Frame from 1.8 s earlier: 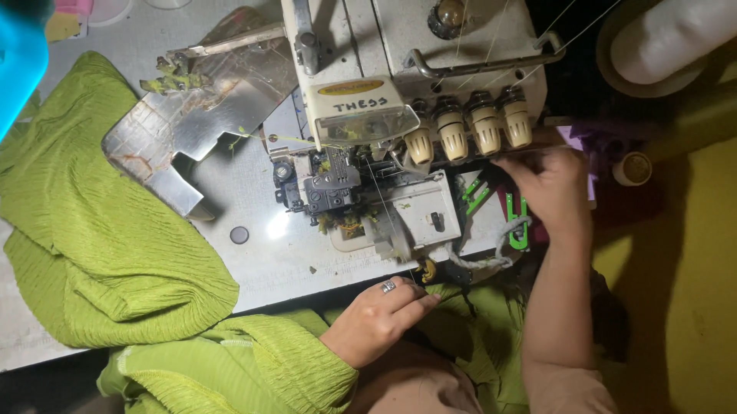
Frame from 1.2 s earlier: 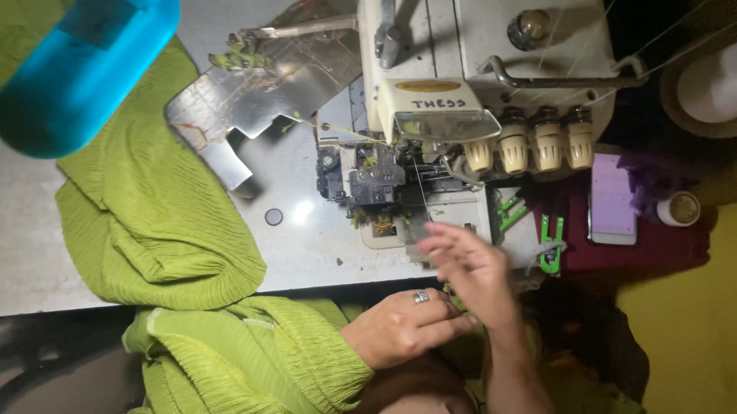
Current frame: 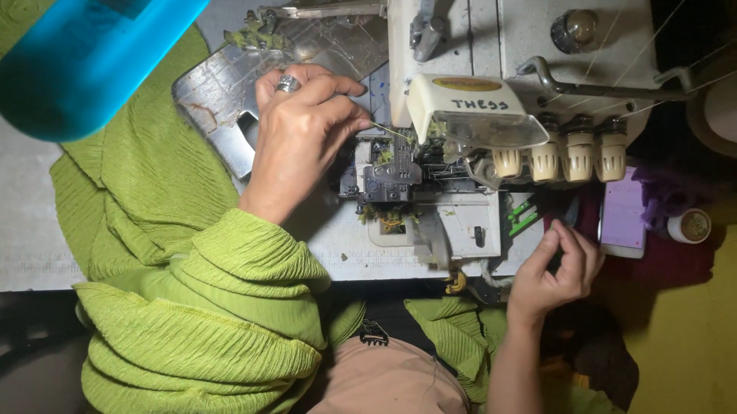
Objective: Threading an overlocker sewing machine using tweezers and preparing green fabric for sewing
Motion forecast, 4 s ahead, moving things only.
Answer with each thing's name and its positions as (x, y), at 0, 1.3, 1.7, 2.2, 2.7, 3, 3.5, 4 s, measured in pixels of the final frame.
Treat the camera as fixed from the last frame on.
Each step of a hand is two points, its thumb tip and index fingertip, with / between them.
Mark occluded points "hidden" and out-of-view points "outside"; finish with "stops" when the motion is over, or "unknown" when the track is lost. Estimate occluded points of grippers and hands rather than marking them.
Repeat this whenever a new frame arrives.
shiny metal cloth plate: (236, 92) (236, 92) (301, 110) (325, 122) (351, 116) (346, 123) (345, 112) (349, 125)
white hinged looper cover: (461, 230) (461, 230) (487, 191) (469, 176) stops
left hand: (372, 121)/(356, 117) (189, 103)/(164, 90) (266, 156)/(198, 87) (203, 72)/(204, 16) (308, 104)/(228, 69) (332, 146)/(368, 98) (369, 155)/(402, 126) (366, 164)/(379, 109)
right hand: (558, 229)/(558, 223) (445, 276)/(499, 237) (474, 160)/(603, 183) (474, 261)/(553, 237) (501, 248)/(525, 226) (648, 307)/(670, 293) (592, 273)/(600, 258) (599, 264)/(602, 254)

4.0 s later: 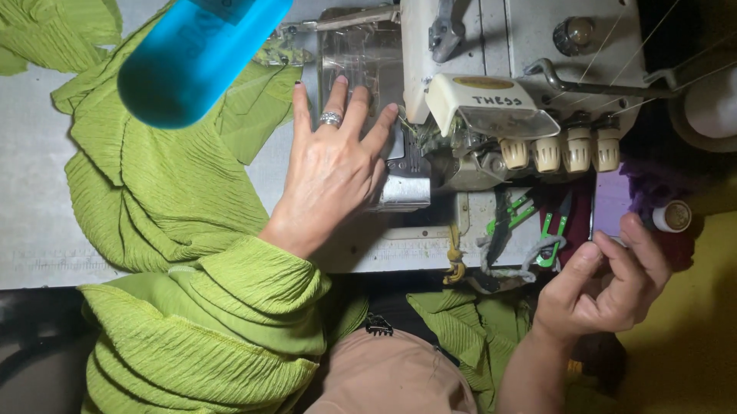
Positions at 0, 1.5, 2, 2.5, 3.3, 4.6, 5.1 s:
metal presser foot arm: (334, 23) (334, 23) (374, 87) (366, 88) (379, 89) (397, 101) (400, 106)
left hand: (380, 158)/(393, 106) (327, 70)/(315, 20) (349, 115)/(347, 77) (345, 135)/(344, 101) (359, 138)/(357, 122) (391, 144)/(384, 152) (394, 162)/(399, 151)
right hand: (598, 243)/(600, 235) outside/(505, 12) outside (626, 112)/(641, 96) (695, 133)/(727, 118) outside outside

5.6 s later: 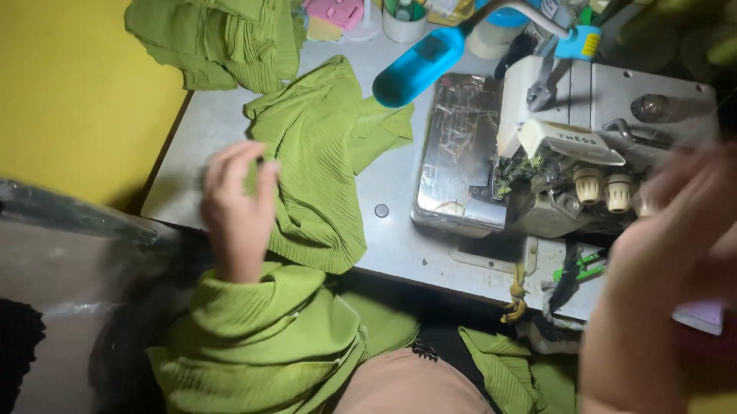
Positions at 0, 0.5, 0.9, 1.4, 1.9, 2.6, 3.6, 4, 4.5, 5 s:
green crinkled fabric piece: (317, 161) (317, 173) (320, 215) (339, 220) (339, 169) (376, 188) (389, 186) (384, 189) (385, 183) (382, 202)
left hand: (285, 167)/(275, 152) (286, 165)/(297, 185) (323, 332)/(345, 322) (366, 151)/(387, 139) (289, 61)/(290, 62) (484, 209)/(498, 170) (519, 189)/(514, 118) (507, 209)/(503, 161) (516, 205)/(508, 134) (394, 238)/(377, 206)
right hand: (644, 263)/(632, 184) (398, 233)/(380, 215) (377, 202)/(353, 197) (393, 347)/(410, 344) (403, 265)/(424, 279) (466, 259)/(493, 249) (459, 293)/(449, 284) (447, 305)/(436, 306) (444, 299)/(433, 292) (446, 292)/(438, 288)

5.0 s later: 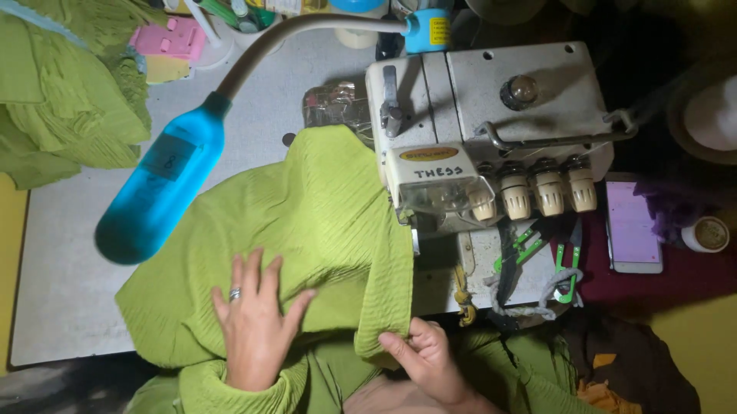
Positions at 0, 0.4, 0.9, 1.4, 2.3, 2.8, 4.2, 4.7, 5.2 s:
green crinkled fabric piece: (294, 247) (291, 251) (290, 252) (304, 247) (263, 268) (277, 276) (314, 259) (304, 255) (294, 244)
green thread snips: (568, 267) (568, 267) (568, 267) (568, 267) (308, 336) (603, 276) stops
left hand: (310, 294)/(281, 263) (218, 281)/(217, 276) (230, 237)/(222, 223) (286, 173)/(283, 171) (268, 326)/(273, 330) unknown
right hand: (382, 337)/(374, 333) (382, 317)/(377, 312) (384, 307)/(391, 306) (576, 259)/(585, 256) (307, 341)/(311, 319) (579, 269)/(606, 253) (380, 326)/(372, 323) (380, 315)/(382, 310) (374, 309)/(394, 339)

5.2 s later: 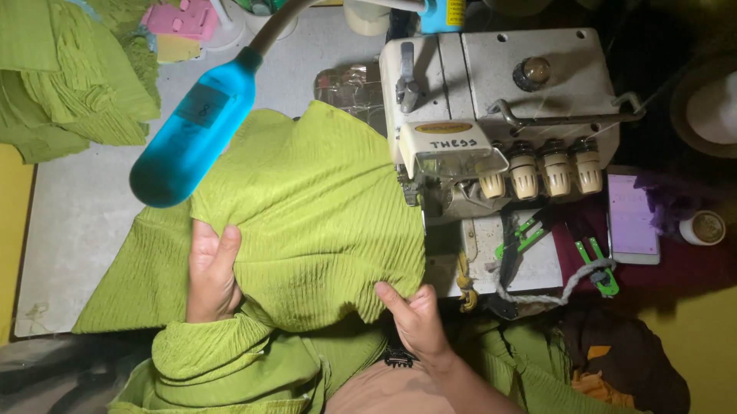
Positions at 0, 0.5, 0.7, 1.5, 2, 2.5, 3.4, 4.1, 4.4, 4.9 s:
green crinkled fabric piece: (299, 224) (288, 229) (285, 236) (281, 239) (283, 245) (303, 245) (317, 234) (317, 228) (315, 244) (316, 230)
left hand: (233, 227)/(212, 185) (215, 232)/(178, 200) (211, 250)/(154, 224) (125, 314)/(114, 304) (120, 312)/(124, 309) (179, 295)/(188, 320) (326, 324)/(292, 316) (320, 337)/(271, 331) (297, 305)/(279, 324) (294, 288)/(303, 288)
right hand: (376, 289)/(395, 317) (369, 293)/(409, 318) (382, 290)/(417, 308) (381, 285)/(371, 274) (383, 284)/(373, 275) (385, 284)/(375, 269) (383, 290)/(371, 283) (384, 294)/(374, 291) (383, 305)/(370, 295) (380, 284)/(373, 280)

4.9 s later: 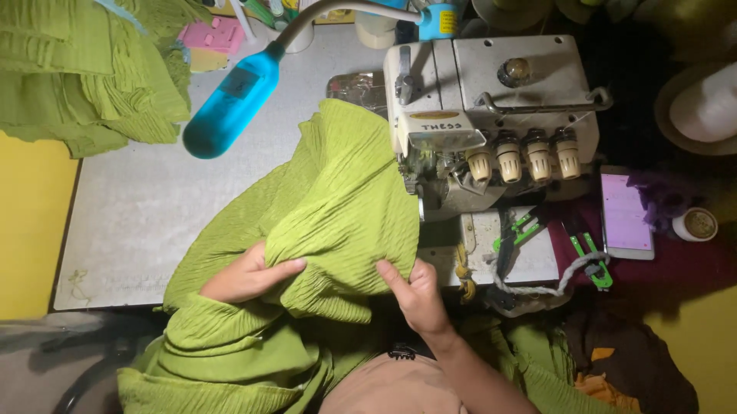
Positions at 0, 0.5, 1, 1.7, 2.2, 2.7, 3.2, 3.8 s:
green crinkled fabric piece: (322, 219) (325, 218) (326, 212) (326, 196) (313, 190) (317, 197) (308, 199) (294, 221)
green thread snips: (588, 254) (588, 254) (588, 254) (588, 254) (588, 254) (571, 242) (515, 301) (448, 371)
left hand: (301, 267)/(308, 269) (336, 269)/(315, 269) (314, 233)/(316, 243) (315, 169)/(313, 152) (293, 161)/(275, 162) (280, 157)/(254, 192) (270, 160)/(249, 148) (271, 202)/(273, 182)
right hand: (378, 261)/(371, 258) (388, 240)/(386, 240) (384, 248)/(386, 246) (390, 246)/(387, 246) (440, 249)/(429, 244) (567, 256)/(580, 239) (551, 251)/(559, 240) (420, 388)/(419, 368)

